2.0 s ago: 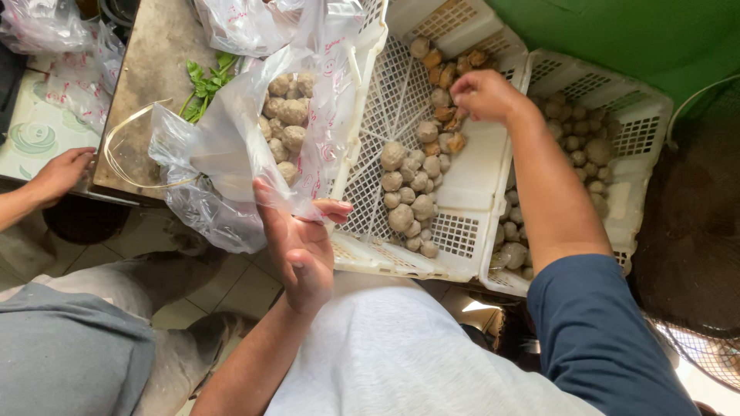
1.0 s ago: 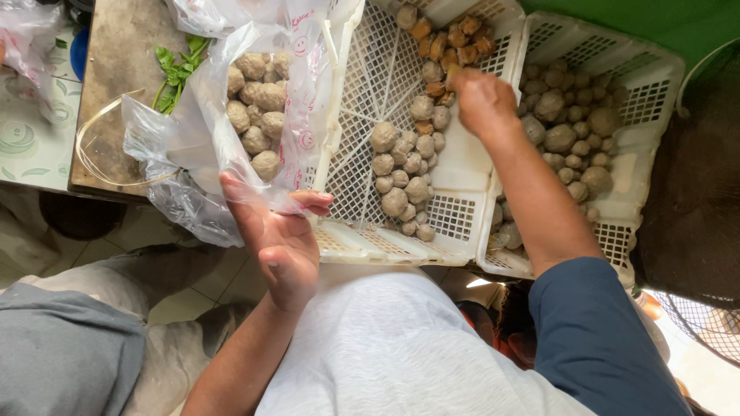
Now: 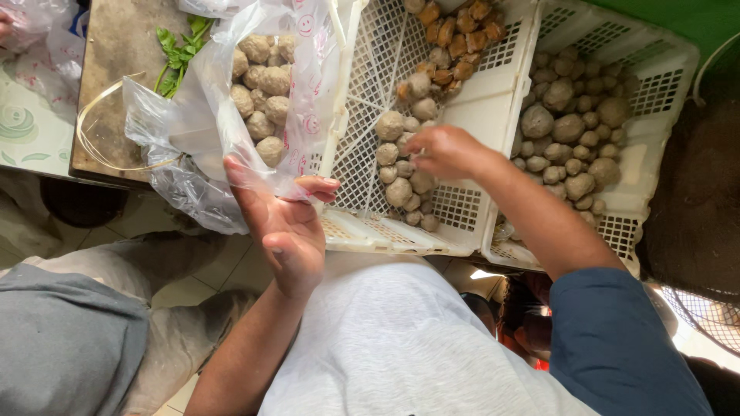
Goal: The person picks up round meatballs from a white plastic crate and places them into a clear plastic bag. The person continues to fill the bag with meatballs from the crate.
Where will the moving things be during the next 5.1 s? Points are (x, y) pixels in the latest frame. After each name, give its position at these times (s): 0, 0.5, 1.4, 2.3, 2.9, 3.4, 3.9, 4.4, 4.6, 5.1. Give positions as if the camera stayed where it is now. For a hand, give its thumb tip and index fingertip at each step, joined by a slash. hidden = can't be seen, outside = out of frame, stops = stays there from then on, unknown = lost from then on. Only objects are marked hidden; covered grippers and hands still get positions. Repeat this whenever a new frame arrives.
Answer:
handful of grey meatballs: hidden hidden hidden (390, 190) (387, 171) (266, 119) hidden hidden hidden hidden
left hand: (267, 249)/(229, 156) (268, 248)/(230, 153) (264, 247)/(229, 153) (260, 250)/(225, 157) (266, 245)/(232, 155) (249, 253)/(214, 162) (250, 253)/(212, 177) (250, 250)/(210, 175) (251, 248)/(212, 174) (253, 249)/(218, 171)
right hand: (417, 160)/(408, 150) (405, 159)/(396, 155) (423, 158)/(430, 142) (391, 193)/(395, 167) (377, 162)/(359, 152) (285, 82)/(258, 71) (449, 135)/(447, 132) (434, 185)/(411, 170) (444, 183)/(432, 165) (394, 215)/(375, 193)

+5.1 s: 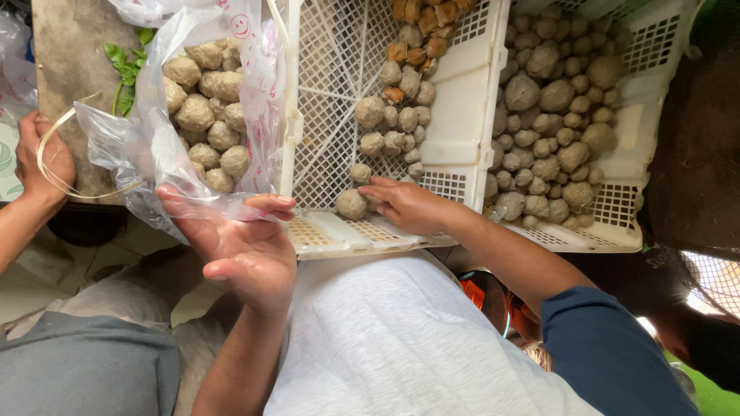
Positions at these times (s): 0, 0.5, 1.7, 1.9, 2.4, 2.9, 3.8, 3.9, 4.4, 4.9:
clear plastic bag of meatballs: (208, 118) (213, 114) (198, 108) (198, 104) (203, 102) (205, 101) (193, 114) (191, 119) (197, 125) (208, 113)
handful of grey meatballs: hidden hidden hidden hidden hidden hidden (357, 85) (356, 66) (196, 101) hidden
left hand: (207, 279)/(169, 197) (211, 274)/(174, 190) (210, 271)/(170, 185) (212, 268)/(172, 184) (214, 268)/(173, 180) (217, 262)/(177, 175) (211, 264)/(166, 181) (209, 266)/(164, 180) (205, 273)/(158, 185) (200, 273)/(165, 189)
right hand: (377, 211)/(357, 189) (400, 113)/(408, 73) outside (428, 14)/outside (405, 92)/(411, 69) (428, 93)/(424, 87) (361, 96)/(356, 80) (342, 83)/(341, 67) (202, 99)/(181, 63) (366, 154)/(363, 149)

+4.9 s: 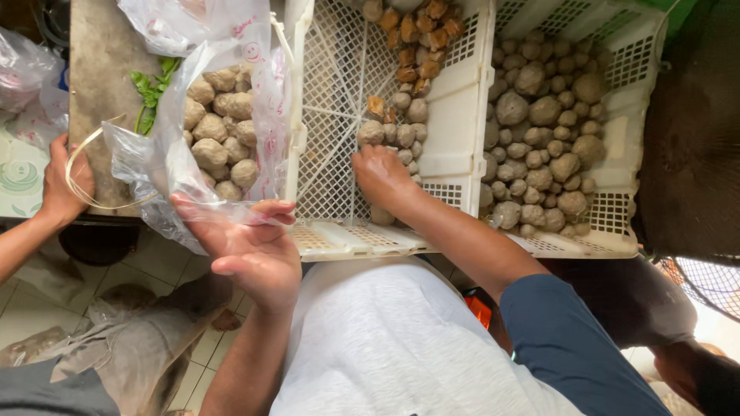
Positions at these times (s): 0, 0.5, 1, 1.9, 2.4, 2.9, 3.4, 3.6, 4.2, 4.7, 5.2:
clear plastic bag of meatballs: (222, 132) (218, 129) (217, 131) (215, 137) (212, 134) (214, 137) (203, 140) (219, 140) (217, 129) stops
pair of grey meatballs: hidden hidden hidden (386, 144) (389, 139) (387, 157) (376, 163) (287, 155) hidden hidden hidden
left hand: (212, 273)/(181, 200) (218, 270)/(182, 202) (219, 271)/(185, 200) (225, 272)/(186, 199) (223, 277)/(186, 199) (221, 275)/(189, 197) (219, 278)/(181, 196) (227, 276)/(196, 191) (221, 273)/(188, 199) stops
right hand: (365, 172)/(362, 167) (420, 118)/(417, 110) (411, 155)/(401, 143) (407, 146)/(397, 123) (397, 163)/(386, 153) (386, 167)/(377, 147) (388, 142)/(352, 133) (291, 122)/(255, 119) (366, 186)/(357, 179) (432, 119)/(410, 119) (440, 90)/(429, 88)

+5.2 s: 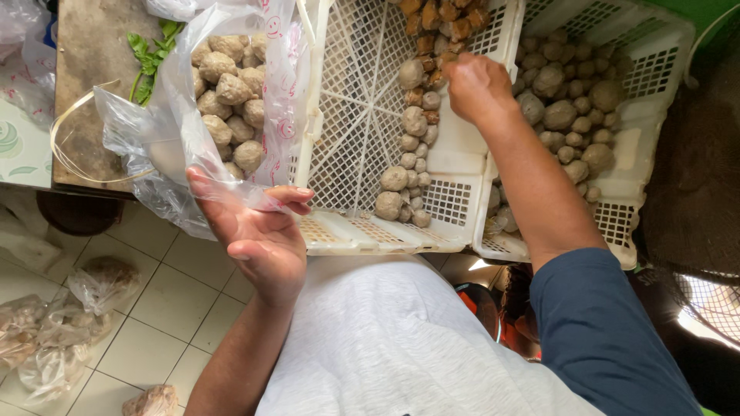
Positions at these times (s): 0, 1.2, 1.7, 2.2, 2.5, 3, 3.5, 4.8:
clear plastic bag of meatballs: (231, 104) (226, 110) (229, 117) (233, 115) (238, 113) (241, 115) (236, 112) (222, 101)
right hand: (458, 84)/(447, 81) (395, 136)/(388, 119) (363, 170)/(356, 154) (385, 194)/(383, 203) (408, 137)/(408, 142) (419, 153)/(404, 144) (426, 143)/(428, 126) (426, 49)/(438, 0)

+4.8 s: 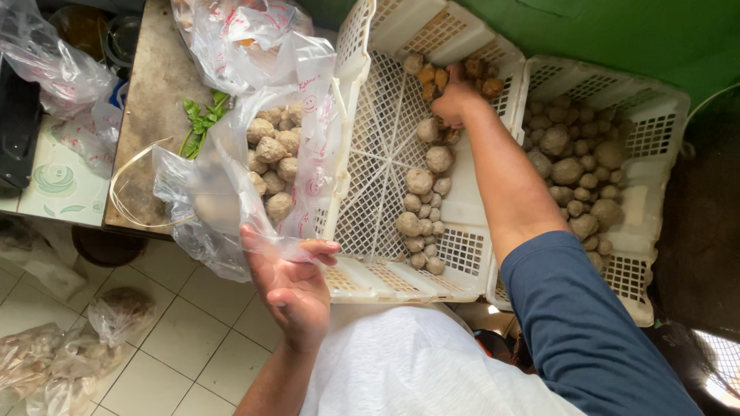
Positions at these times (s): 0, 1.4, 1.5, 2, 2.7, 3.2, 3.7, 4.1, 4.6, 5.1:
clear plastic bag of meatballs: (275, 164) (263, 177) (262, 175) (263, 177) (286, 161) (285, 160) (291, 161) (285, 162) (278, 160) (277, 163)
pair of grey meatballs: hidden (429, 164) (400, 182) hidden hidden hidden hidden hidden hidden hidden
pair of grey meatballs: hidden hidden hidden hidden hidden hidden hidden (484, 95) (474, 104) (464, 114)
left hand: (271, 303)/(244, 225) (275, 309)/(240, 227) (278, 311)/(241, 225) (268, 309)/(232, 228) (285, 294)/(243, 230) (281, 294)/(240, 228) (281, 294)/(244, 229) (280, 296)/(244, 228) (277, 294)/(236, 226) (283, 292)/(248, 219)
right hand: (445, 109)/(456, 68) (442, 141)/(406, 138) (401, 163)/(367, 162) (345, 131)/(337, 118) (446, 111)/(453, 85) (465, 96)/(461, 84) (423, 133)/(427, 113) (484, 86)/(478, 78) (449, 114)/(448, 98) (470, 103)/(454, 85)

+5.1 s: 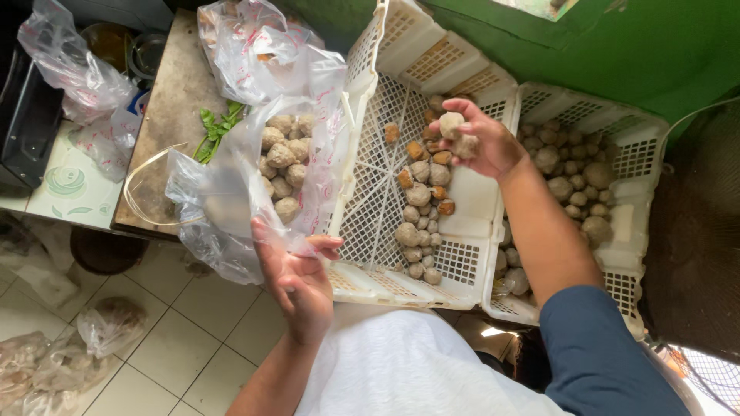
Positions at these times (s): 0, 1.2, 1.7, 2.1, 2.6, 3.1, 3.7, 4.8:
clear plastic bag of meatballs: (284, 169) (299, 174) (308, 166) (310, 163) (308, 169) (307, 167) (306, 163) (311, 168)
left hand: (283, 286)/(255, 220) (284, 293)/(250, 231) (284, 284)/(245, 236) (282, 285)/(250, 234) (290, 276)/(252, 224) (292, 277)/(252, 218) (280, 258)/(253, 212) (288, 262)/(260, 217)
right hand: (463, 125)/(449, 109) (449, 185)/(440, 184) (472, 182)/(469, 172) (536, 204)/(539, 194) (435, 105)/(458, 84) (435, 133)/(434, 118) (447, 196)/(445, 187) (511, 219)/(516, 203)

